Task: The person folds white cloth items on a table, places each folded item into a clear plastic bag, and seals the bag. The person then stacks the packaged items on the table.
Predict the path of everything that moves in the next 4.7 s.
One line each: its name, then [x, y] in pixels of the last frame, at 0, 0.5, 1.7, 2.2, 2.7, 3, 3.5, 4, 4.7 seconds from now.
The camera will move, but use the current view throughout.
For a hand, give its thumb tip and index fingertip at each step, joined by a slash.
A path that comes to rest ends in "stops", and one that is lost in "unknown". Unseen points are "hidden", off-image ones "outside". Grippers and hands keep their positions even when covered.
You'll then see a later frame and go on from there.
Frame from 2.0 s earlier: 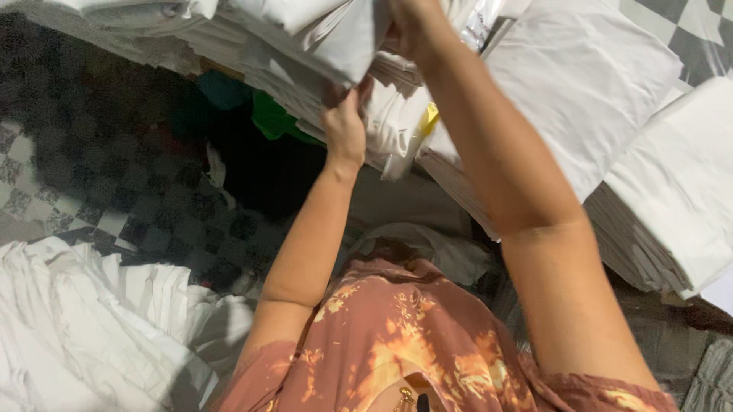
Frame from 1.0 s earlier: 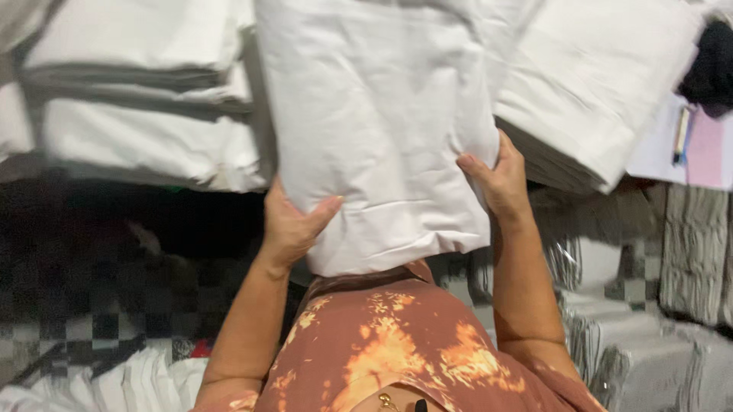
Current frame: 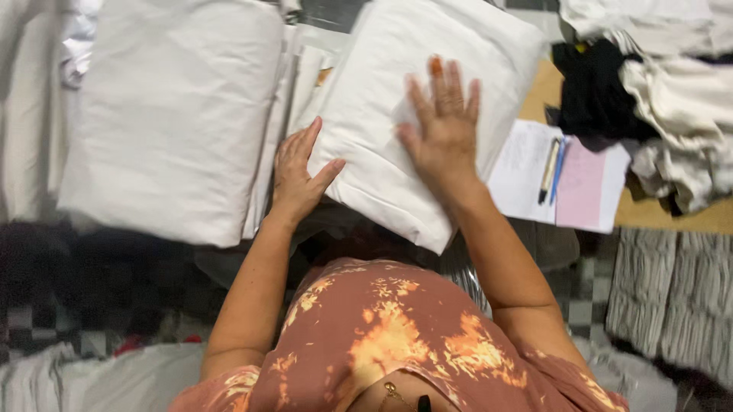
wrinkled folded white cloth: [424, 114] [433, 87] [417, 100] stops
smooth folded white cloth: hidden hidden outside outside [25, 133] [122, 151] [263, 184] [416, 124] [453, 106]
stack of folded white cloths: [374, 191] [374, 191] [374, 191] [374, 191] [374, 191] [374, 191] [374, 191] [374, 191] [426, 202]
left hand: [343, 162]/[317, 120] [308, 136]/[281, 112] outside outside [6, 224]/[56, 199] [94, 238]/[99, 203] [180, 162]/[182, 117] [321, 89]/[307, 79] [392, 189]/[346, 151]
right hand: [418, 122]/[437, 78] [478, 135]/[504, 113] outside/[7, 22] unknown

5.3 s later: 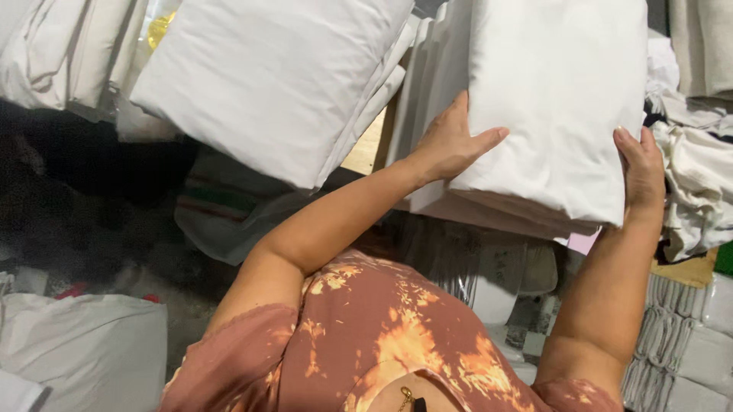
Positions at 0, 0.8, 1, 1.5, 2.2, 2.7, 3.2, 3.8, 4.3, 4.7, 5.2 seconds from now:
wrinkled folded white cloth: [506, 102] [506, 102] [506, 102] [514, 114] [486, 107] [496, 134] [483, 134] [444, 149] stops
smooth folded white cloth: [552, 97] [265, 60] [278, 44] stops
stack of folded white cloths: [458, 189] [458, 189] [458, 189] [496, 131] [479, 123] [488, 147] [470, 147] [444, 158] stops
left hand: [505, 133]/[473, 95] [171, 10]/outside [401, 181]/[407, 164] [459, 125]/[422, 119] [397, 114]/[405, 117] [417, 142]/[418, 140] [337, 186]/[343, 189] [118, 124]/[123, 123] [118, 134]/[134, 124] [120, 134]/[154, 137] [126, 132]/[152, 127]
right hand: [619, 131]/[616, 119] [497, 86]/[501, 44] [598, 107]/[609, 94] [576, 127]/[560, 121] [576, 110]/[541, 97] [565, 123]/[559, 125] [502, 120]/[530, 83] [152, 177]/[126, 158] [147, 126]/[143, 113] [138, 128]/[146, 128] [150, 130]/[153, 120]

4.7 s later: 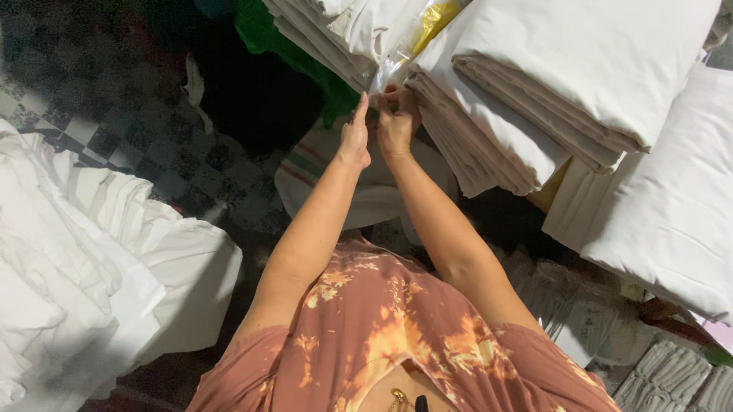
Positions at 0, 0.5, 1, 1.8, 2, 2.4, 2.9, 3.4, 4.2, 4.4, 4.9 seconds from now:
clear plastic bag: [392, 71] [390, 72] [386, 68] [392, 80] [390, 84] [385, 76] [393, 73] [383, 75] [397, 77] [398, 78] [390, 100]
left hand: [363, 96]/[362, 104] [365, 95]/[370, 96] [357, 99]/[368, 102] [388, 101]/[375, 82] [387, 107]/[370, 88] [376, 106]/[371, 102] [394, 71]/[397, 65] [369, 119]/[352, 100] [396, 71]/[387, 61] [390, 107]/[392, 90] [403, 70]/[393, 53]
right hand: [380, 95]/[387, 97] [385, 99]/[387, 91] [375, 87]/[379, 86] [402, 113]/[399, 112] [407, 111]/[400, 118] [387, 105]/[392, 105] [399, 114]/[407, 112] [394, 92]/[396, 96] [423, 96]/[416, 106] [438, 86]/[429, 101] [391, 138]/[397, 154]

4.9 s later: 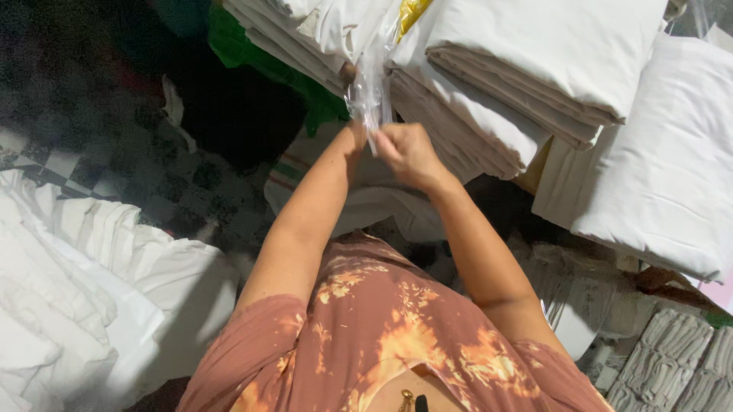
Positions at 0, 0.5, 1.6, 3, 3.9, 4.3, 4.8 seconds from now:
clear plastic bag: [370, 97] [415, 175] [481, 354] [548, 297] [684, 327] [664, 308] [560, 303]
clear plastic bag: hidden [367, 101] [340, 155] hidden outside stops
left hand: [380, 68]/[369, 53] [372, 61]/[362, 48] [310, 120]/[319, 119] unknown
right hand: [375, 135]/[383, 151] [453, 234]/[463, 251] [501, 368]/[492, 383] [525, 312]/[523, 323] outside outside [606, 341]/[601, 344]

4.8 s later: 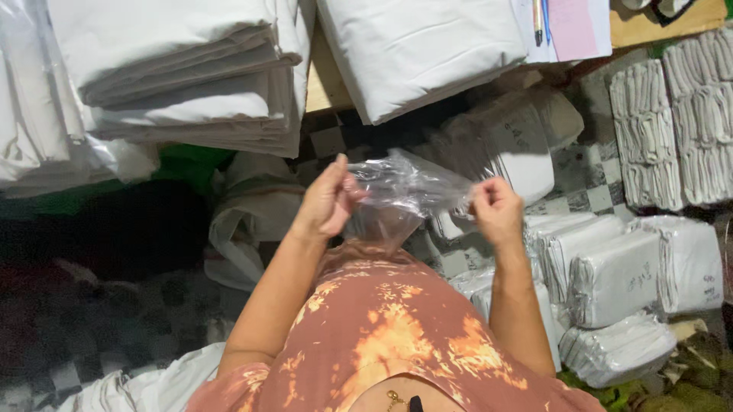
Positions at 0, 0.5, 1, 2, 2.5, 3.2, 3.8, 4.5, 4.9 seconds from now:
clear plastic bag: [403, 195] [390, 212] [374, 224] outside outside outside outside outside outside
left hand: [342, 159]/[345, 174] [391, 204]/[384, 193] [313, 225]/[313, 226] outside outside outside outside outside outside
right hand: [473, 189]/[474, 194] [409, 203]/[416, 199] [446, 216]/[430, 209] unknown

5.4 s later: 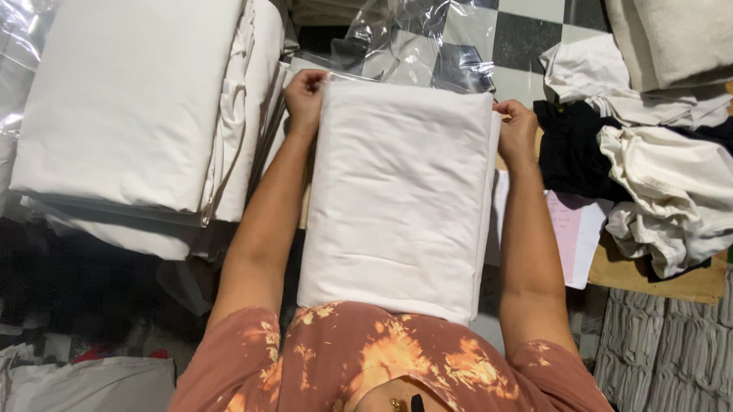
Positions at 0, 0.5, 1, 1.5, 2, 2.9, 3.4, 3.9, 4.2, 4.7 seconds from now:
stack of folded white cloths: [401, 208] [392, 212] [394, 217] [407, 222] [398, 209] stops
clear plastic bag: [412, 48] [403, 57] [399, 64] [415, 66] [427, 76] [423, 88] [411, 112] [415, 98] [409, 96] [404, 91]
left hand: [330, 74]/[326, 73] [346, 97]/[336, 111] [414, 116]/[407, 109] [482, 105]/[479, 93] [504, 136]/[498, 134] [354, 113]/[343, 99] [318, 164]/[313, 134] [330, 141]/[328, 122] [343, 152]/[342, 130] [332, 198]/[327, 172]
right hand: [494, 108]/[495, 104] [342, 143]/[358, 100] [438, 168]/[460, 127] [469, 160]/[488, 133] [487, 167]/[507, 152] [420, 122]/[420, 101] [488, 169]/[491, 154] [486, 145]/[472, 145] [451, 159]/[441, 162] [457, 205]/[453, 210]

